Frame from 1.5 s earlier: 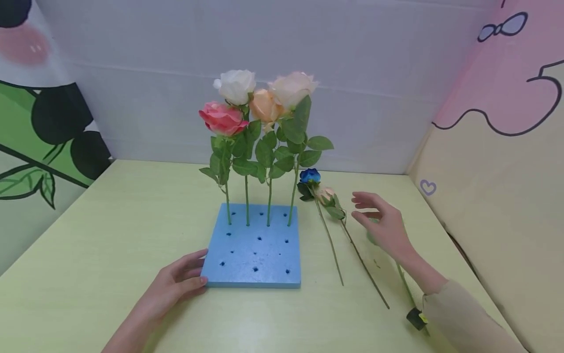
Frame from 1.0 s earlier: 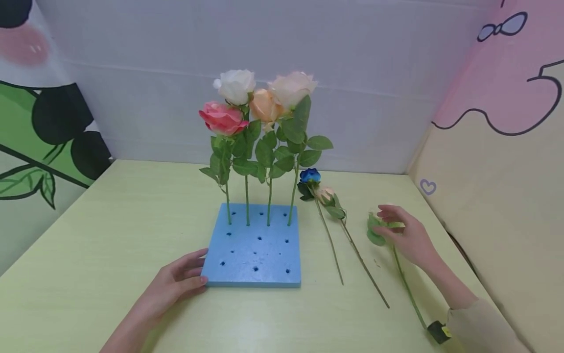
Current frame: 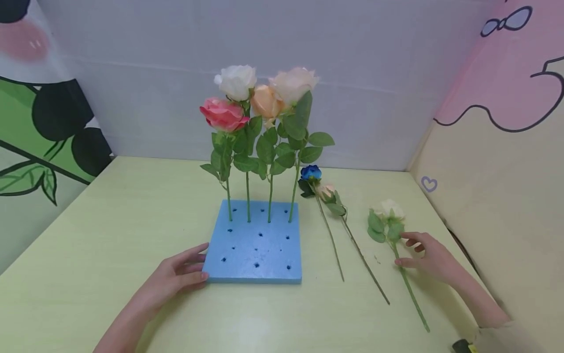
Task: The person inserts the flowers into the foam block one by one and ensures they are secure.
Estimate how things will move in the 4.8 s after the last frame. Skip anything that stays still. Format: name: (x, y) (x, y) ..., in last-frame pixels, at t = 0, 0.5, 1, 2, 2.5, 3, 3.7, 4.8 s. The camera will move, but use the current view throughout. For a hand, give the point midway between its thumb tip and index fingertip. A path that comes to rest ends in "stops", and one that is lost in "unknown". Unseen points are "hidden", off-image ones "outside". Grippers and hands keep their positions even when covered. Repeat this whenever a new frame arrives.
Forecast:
cream rose with green stem: (394, 245) (394, 245) (390, 244) (381, 225) (376, 208) (365, 189) (354, 170) (269, 167)
right hand: (389, 247) (386, 255) (383, 253) (376, 232) (369, 219) (356, 203) (342, 189) (260, 189)

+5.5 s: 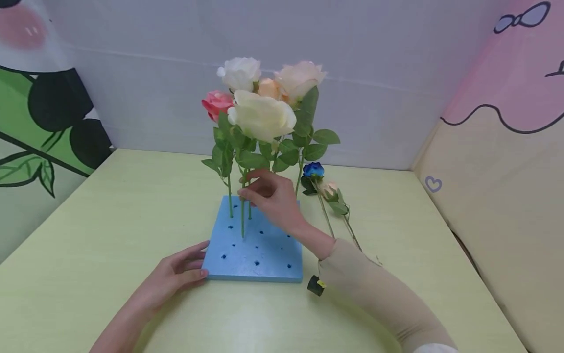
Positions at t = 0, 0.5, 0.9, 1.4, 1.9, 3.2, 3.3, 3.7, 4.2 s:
cream rose with green stem: (246, 165) (239, 170) (236, 174) (234, 177) (233, 178) (231, 183) stops
right hand: (234, 187) (227, 192) (224, 195) (224, 197) (223, 198) (222, 207) stops

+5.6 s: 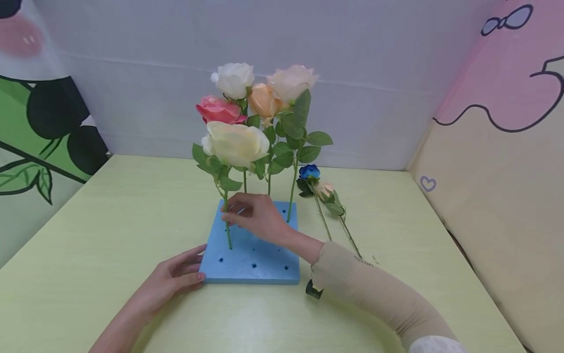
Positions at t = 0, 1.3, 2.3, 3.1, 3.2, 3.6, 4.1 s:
right hand: (216, 215) (221, 215) (290, 207) (324, 210) (328, 210) (338, 216) (341, 224)

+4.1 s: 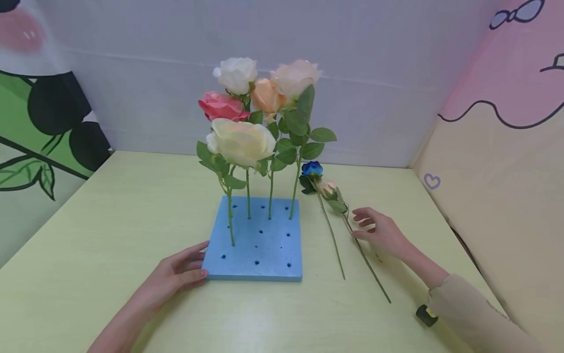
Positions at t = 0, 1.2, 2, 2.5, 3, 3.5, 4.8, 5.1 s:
peach rosebud with brown stem: (349, 227) (350, 227) (349, 229) (352, 221) (356, 203) (350, 190) (296, 172) (282, 168)
right hand: (344, 222) (340, 229) (339, 232) (342, 223) (345, 211) (340, 203) (285, 192) (270, 188)

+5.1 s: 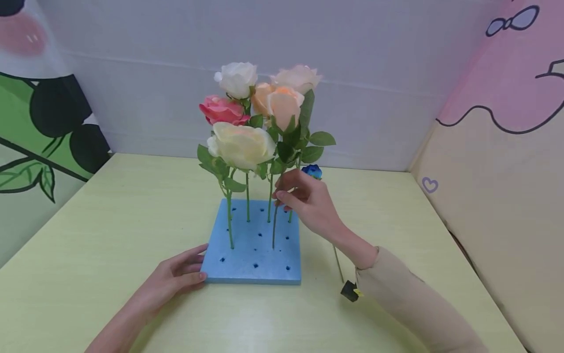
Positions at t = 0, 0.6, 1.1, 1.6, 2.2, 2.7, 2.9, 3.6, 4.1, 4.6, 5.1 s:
peach rosebud with brown stem: (282, 171) (266, 175) (265, 177) (263, 180) stops
right hand: (269, 191) (255, 192) (254, 193) (252, 198) (251, 201) stops

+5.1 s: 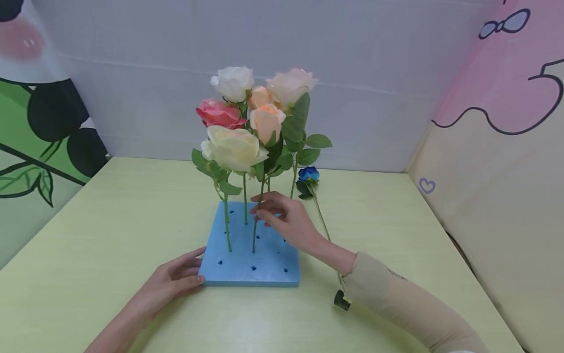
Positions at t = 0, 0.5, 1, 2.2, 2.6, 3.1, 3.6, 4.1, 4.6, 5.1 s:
blue rose: (322, 217) (322, 217) (322, 217) (322, 217) (322, 217) (322, 217) (320, 216) (316, 215) (317, 213) (321, 205)
right hand: (247, 208) (247, 208) (253, 211) (307, 204) (311, 204) (311, 206) (309, 210) (307, 210) (308, 210) (312, 204)

